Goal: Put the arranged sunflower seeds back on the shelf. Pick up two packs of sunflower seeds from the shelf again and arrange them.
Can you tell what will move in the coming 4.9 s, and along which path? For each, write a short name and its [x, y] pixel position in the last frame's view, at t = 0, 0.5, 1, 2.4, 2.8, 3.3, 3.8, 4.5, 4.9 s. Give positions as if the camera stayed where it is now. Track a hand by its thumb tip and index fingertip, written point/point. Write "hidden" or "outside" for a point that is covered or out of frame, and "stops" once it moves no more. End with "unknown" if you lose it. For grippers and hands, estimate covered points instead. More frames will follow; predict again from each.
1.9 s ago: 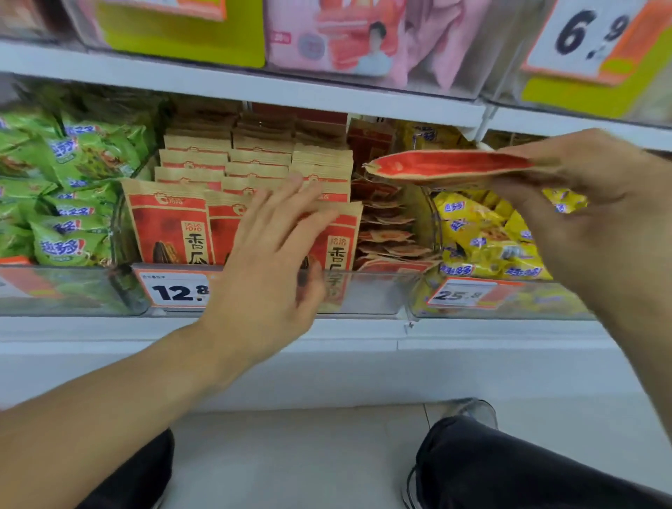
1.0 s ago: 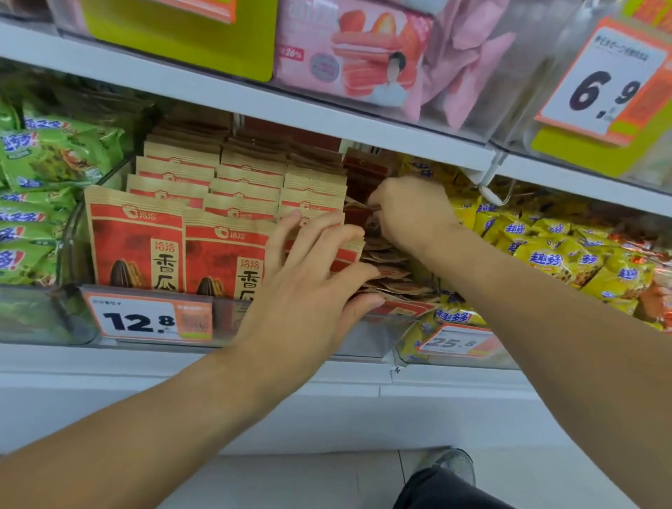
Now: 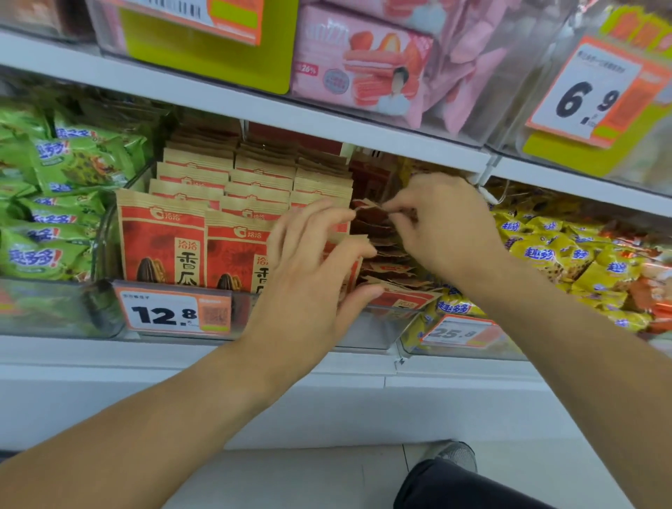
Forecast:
red and tan sunflower seed packs: [376, 212] [398, 341] [321, 450] [324, 480] [333, 439] [332, 424] [327, 468] [302, 431] [319, 450]
left hand: [376, 284]/[362, 259] [328, 273]/[319, 262] [296, 382]/[305, 397] [310, 403]/[312, 430] [333, 483]/[303, 487] [315, 492]/outside [333, 452]/[324, 417] [290, 389]/[316, 375] [335, 381]/[322, 367]
right hand: [397, 208]/[385, 204] [449, 259]/[463, 221] [347, 349]/[336, 360] [310, 401]/[333, 432] [346, 386]/[351, 413] [347, 368]/[339, 395] [322, 398]/[325, 426] [356, 376]/[339, 379] [343, 384]/[341, 388]

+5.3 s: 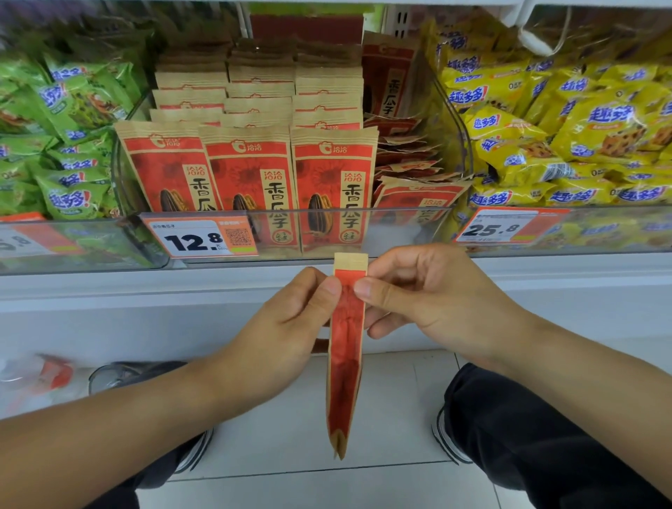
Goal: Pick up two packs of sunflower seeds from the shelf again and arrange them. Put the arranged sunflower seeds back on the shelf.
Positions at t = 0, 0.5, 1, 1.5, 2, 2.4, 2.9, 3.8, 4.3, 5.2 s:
red and tan sunflower seed packs: [345, 352] [331, 330] [334, 321] [338, 318] [330, 343] [341, 335] [364, 327] [396, 294] [441, 91] [383, 94]
left hand: [338, 279]/[344, 306] [338, 270]/[325, 287] [352, 300]/[358, 299] [320, 292]/[350, 289] [336, 284]/[346, 269] [351, 303]/[321, 224] [356, 378]/[352, 252] [386, 325]/[425, 277] [390, 177]/[365, 133] [396, 167]/[373, 167]
right hand: [358, 289]/[358, 293] [347, 371]/[353, 392] [339, 366]/[345, 374] [371, 274]/[390, 262] [352, 309]/[368, 305] [362, 286]/[369, 283] [384, 268]/[392, 269] [420, 288]/[406, 256] [490, 88]/[479, 63] [395, 82]/[392, 76]

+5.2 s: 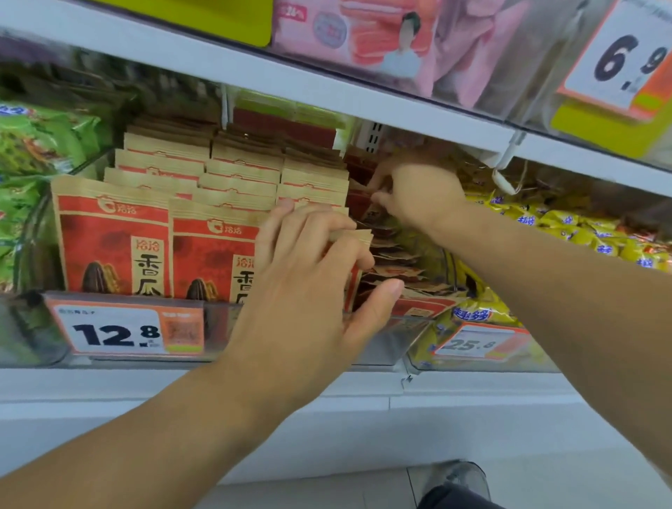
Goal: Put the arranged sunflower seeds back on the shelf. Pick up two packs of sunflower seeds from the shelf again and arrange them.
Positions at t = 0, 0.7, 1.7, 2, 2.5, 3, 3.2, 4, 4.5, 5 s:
red and tan sunflower seed packs: [363, 168] [365, 166] hidden outside outside [297, 506] [291, 494] outside [317, 490] [309, 500]
left hand: [395, 276]/[363, 270] [392, 273]/[357, 277] [347, 169]/[378, 178] [305, 368]/[319, 388] [297, 482]/[303, 489] [227, 411]/[250, 430] [231, 409]/[247, 421] [290, 475]/[272, 484] outside outside
right hand: [375, 189]/[372, 184] [368, 176]/[369, 151] outside [370, 346]/[351, 351] [341, 410]/[322, 414] outside/[300, 457] outside/[304, 452] [312, 441]/[315, 475] [337, 413]/[334, 449] outside

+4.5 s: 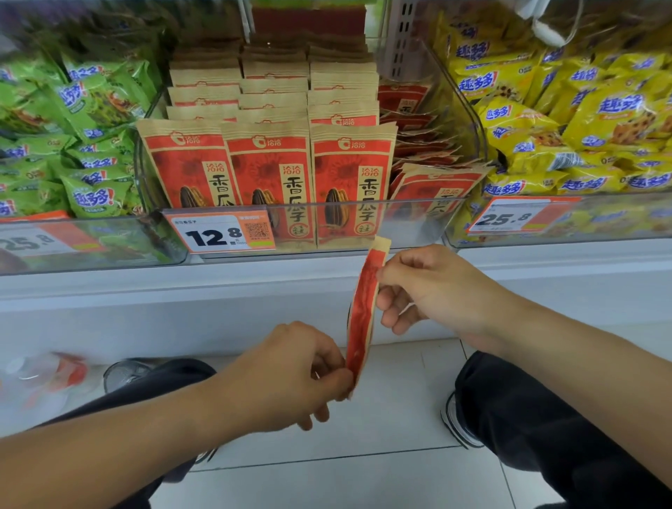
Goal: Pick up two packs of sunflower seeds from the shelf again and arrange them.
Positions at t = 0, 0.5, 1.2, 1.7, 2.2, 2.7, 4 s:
red and tan sunflower seed packs: [363, 317] [360, 323] [346, 333] [329, 324] [342, 342] [367, 321] [357, 317]
left hand: [349, 375]/[344, 396] [350, 363]/[349, 382] [318, 321]/[338, 332] [327, 275]/[333, 271] [341, 285]/[371, 304] [358, 366]/[346, 369] [339, 313]/[348, 320]
right hand: [378, 277]/[376, 299] [360, 372]/[368, 386] [374, 297]/[391, 311] [364, 280]/[358, 279] [355, 287]/[355, 286] [373, 270]/[376, 273] [350, 358]/[371, 363]

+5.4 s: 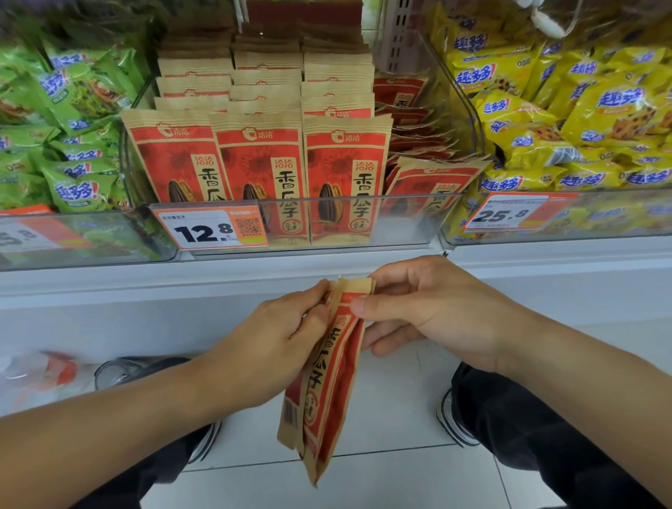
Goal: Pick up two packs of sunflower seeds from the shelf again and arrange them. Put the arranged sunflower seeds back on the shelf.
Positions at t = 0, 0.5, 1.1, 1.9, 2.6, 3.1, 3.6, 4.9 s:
red and tan sunflower seed packs: [328, 373] [340, 346] [344, 340] [330, 320] [400, 224] [459, 144] [411, 160] hidden
left hand: [334, 299]/[355, 290] [352, 320]/[336, 251] [335, 375]/[366, 288] [331, 368]/[370, 303] [345, 199]/[356, 145] [350, 201]/[357, 121] [330, 169]/[324, 107] [249, 75]/[243, 54]
right hand: [349, 308]/[346, 314] [355, 321]/[343, 312] [358, 312]/[353, 303] [360, 321]/[368, 292] unknown

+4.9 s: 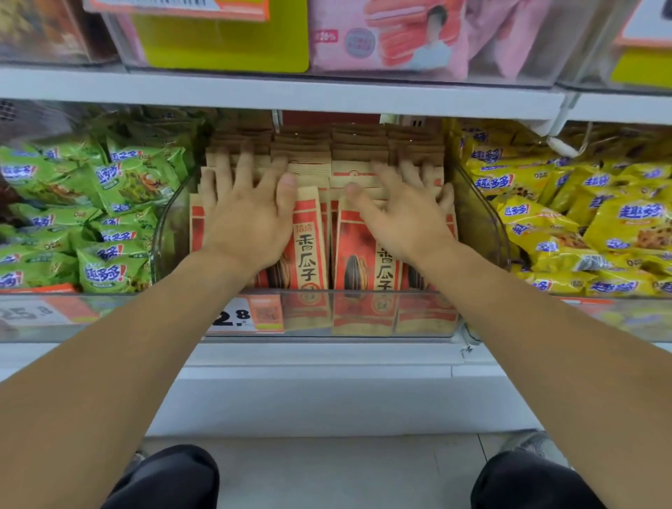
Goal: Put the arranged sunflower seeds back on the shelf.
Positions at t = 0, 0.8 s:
left hand: [284, 174]/[279, 154] [308, 201]/[298, 163]
right hand: [350, 184]/[369, 163] [364, 197]/[361, 170]

